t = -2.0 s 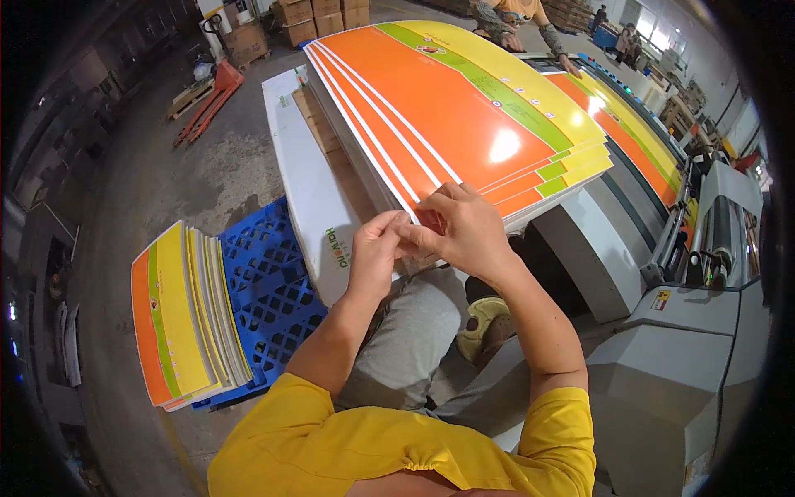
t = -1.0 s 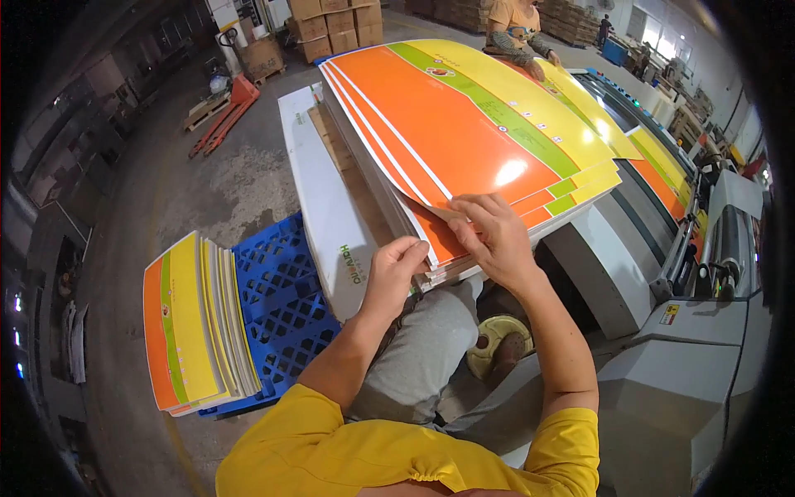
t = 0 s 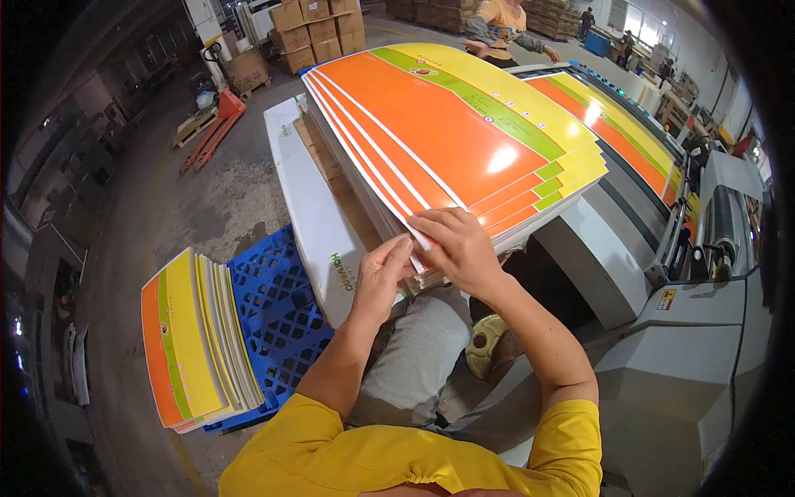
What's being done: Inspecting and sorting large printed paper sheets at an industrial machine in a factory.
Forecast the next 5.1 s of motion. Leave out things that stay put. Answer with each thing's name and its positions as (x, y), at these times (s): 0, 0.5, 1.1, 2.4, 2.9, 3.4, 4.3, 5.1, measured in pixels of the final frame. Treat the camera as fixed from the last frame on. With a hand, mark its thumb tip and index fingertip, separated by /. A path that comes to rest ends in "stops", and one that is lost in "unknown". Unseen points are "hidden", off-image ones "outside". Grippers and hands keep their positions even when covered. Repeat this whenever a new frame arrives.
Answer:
bunch of large orange, green and yellow printed sheets: (453, 127) (449, 130) (456, 136) (449, 118) (450, 136) (481, 135) (464, 128) (466, 129)
left hand: (408, 244)/(418, 236) (415, 255)/(417, 238) (400, 237)/(406, 223) (411, 244)/(399, 225) (407, 243)/(409, 230) (413, 274)/(413, 253) (416, 258)/(412, 247) (423, 244)/(424, 229)
right hand: (418, 240)/(420, 218) (426, 236)/(421, 220) (418, 247)/(433, 240) (450, 209)/(447, 191) (433, 241)/(429, 221) (465, 182)/(451, 173) (447, 211)/(443, 203) (449, 213)/(443, 205)

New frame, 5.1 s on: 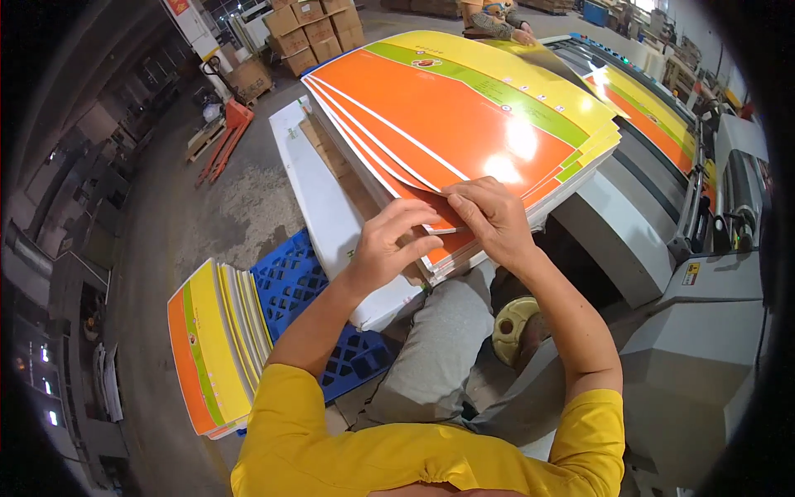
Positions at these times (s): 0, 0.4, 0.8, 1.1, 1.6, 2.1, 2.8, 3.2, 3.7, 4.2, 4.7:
bunch of large orange, green and yellow printed sheets: (466, 112) (467, 117) (465, 121) (463, 122) (462, 123) (462, 118) (457, 120) (457, 110) (457, 124) (457, 126) (462, 112)
left hand: (434, 234)/(434, 218) (437, 243)/(438, 244) (406, 229)/(389, 197) (388, 225)/(393, 209) (406, 227)/(411, 208) (411, 233)/(420, 233) (406, 227)/(420, 222) (424, 242)/(426, 223) (373, 221)/(387, 203) (404, 231)/(405, 208) (405, 230)/(399, 206)
right hand: (457, 199)/(452, 192) (450, 213)/(447, 208) (442, 221)/(448, 212) (417, 224)/(432, 218) (428, 205)/(434, 210) (445, 183)/(440, 177) (427, 228)/(428, 202) (438, 195)/(432, 180) (420, 237)/(437, 227) (439, 223)/(437, 214) (446, 181)/(442, 166)

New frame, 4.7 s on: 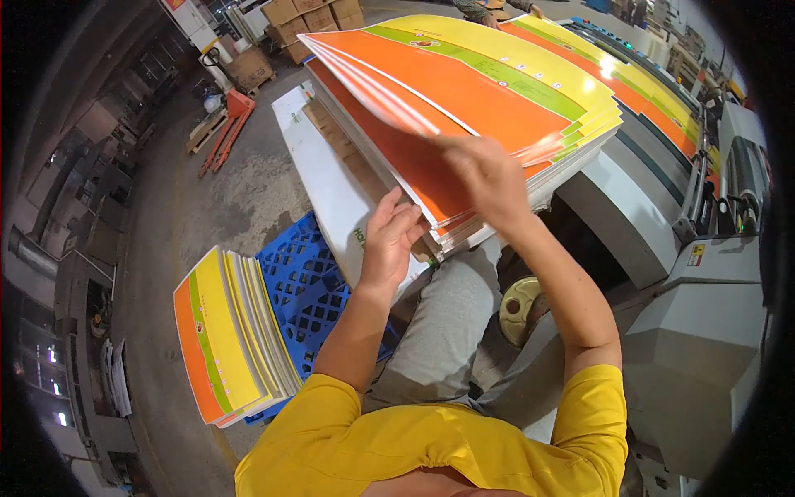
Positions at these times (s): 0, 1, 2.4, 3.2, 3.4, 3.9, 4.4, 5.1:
bunch of large orange, green and yellow printed sheets: (466, 87) (462, 97) (460, 87) (444, 103) stops
left hand: (412, 207)/(404, 184) (414, 201)/(422, 203) (337, 194)/(428, 198) (317, 223)/(422, 201) (327, 224)/(405, 198) unknown
right hand: (451, 155)/(447, 141) (443, 191)/(445, 181) (494, 124)/(472, 129) (415, 215)/(409, 197) (373, 242)/(357, 216) (372, 249)/(346, 227) (375, 245)/(347, 225) (378, 246)/(353, 227)

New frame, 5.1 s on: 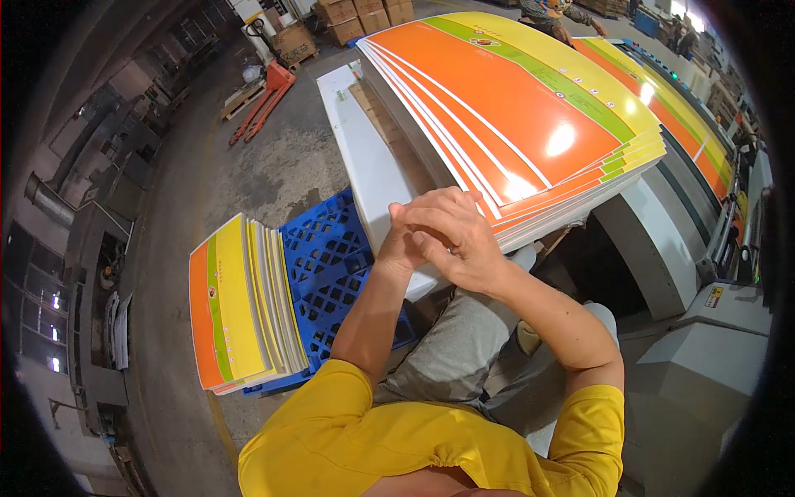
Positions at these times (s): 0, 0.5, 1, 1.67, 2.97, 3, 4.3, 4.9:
bunch of large orange, green and yellow printed sheets: (508, 106) (508, 106) (512, 107) (518, 108) (517, 100) (518, 101) (520, 101) (530, 92)
right hand: (424, 236)/(403, 212) (426, 237)/(416, 221) (492, 197)/(497, 188) (483, 202)/(497, 201) (488, 203)/(489, 182) (486, 208)/(486, 183) (495, 187)/(499, 178) (548, 132)/(526, 129)

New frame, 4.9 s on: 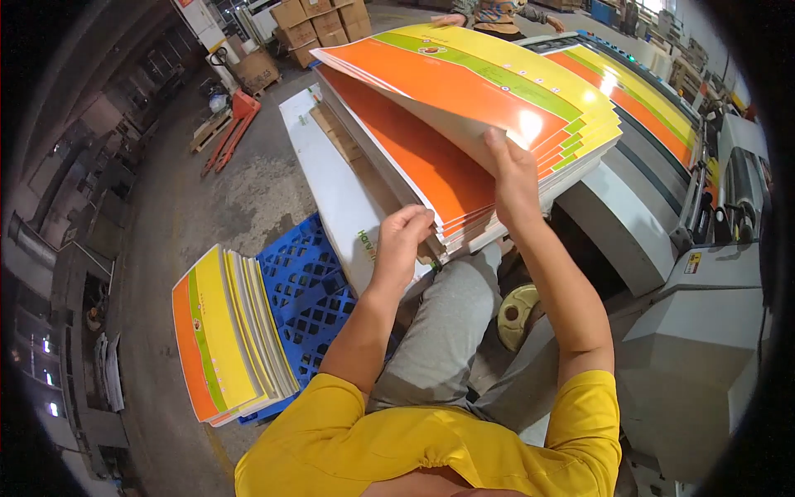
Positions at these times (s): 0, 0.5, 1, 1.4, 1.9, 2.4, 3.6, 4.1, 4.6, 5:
left hand: (428, 213)/(435, 212) (430, 211)/(434, 218) (437, 214)/(439, 199) (415, 203)/(399, 182) (423, 197)/(425, 186) (416, 195)/(415, 181) (434, 214)/(437, 199) (418, 195)/(425, 183) (418, 193)/(422, 184) (420, 201)/(417, 184)
right hand: (493, 131)/(472, 131) (450, 189)/(447, 180) (503, 128)/(479, 134) (462, 192)/(456, 180) (466, 215)/(456, 193) (458, 183)/(454, 166) (460, 183)/(453, 164) (464, 205)/(437, 189) (467, 168)/(468, 161) (462, 194)/(459, 185)

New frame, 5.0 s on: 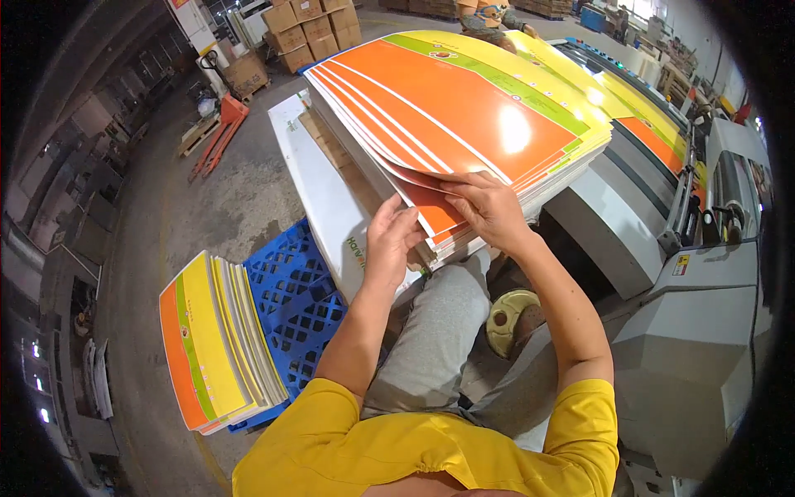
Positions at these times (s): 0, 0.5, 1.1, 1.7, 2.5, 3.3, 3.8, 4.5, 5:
left hand: (412, 208)/(408, 191) (413, 203)/(417, 192) (408, 196)/(411, 184) (421, 218)/(429, 218) (426, 222)/(429, 206) (413, 209)/(412, 197) (428, 249)/(428, 221) (439, 218)/(433, 210) (438, 218)/(428, 212)
right hand: (454, 200)/(450, 191) (460, 211)/(448, 197) (466, 195)/(458, 178) (471, 164)/(469, 156) (485, 151)/(470, 149) (443, 216)/(443, 190) (450, 186)/(447, 173) (457, 172)/(452, 159) (459, 197)/(451, 182)

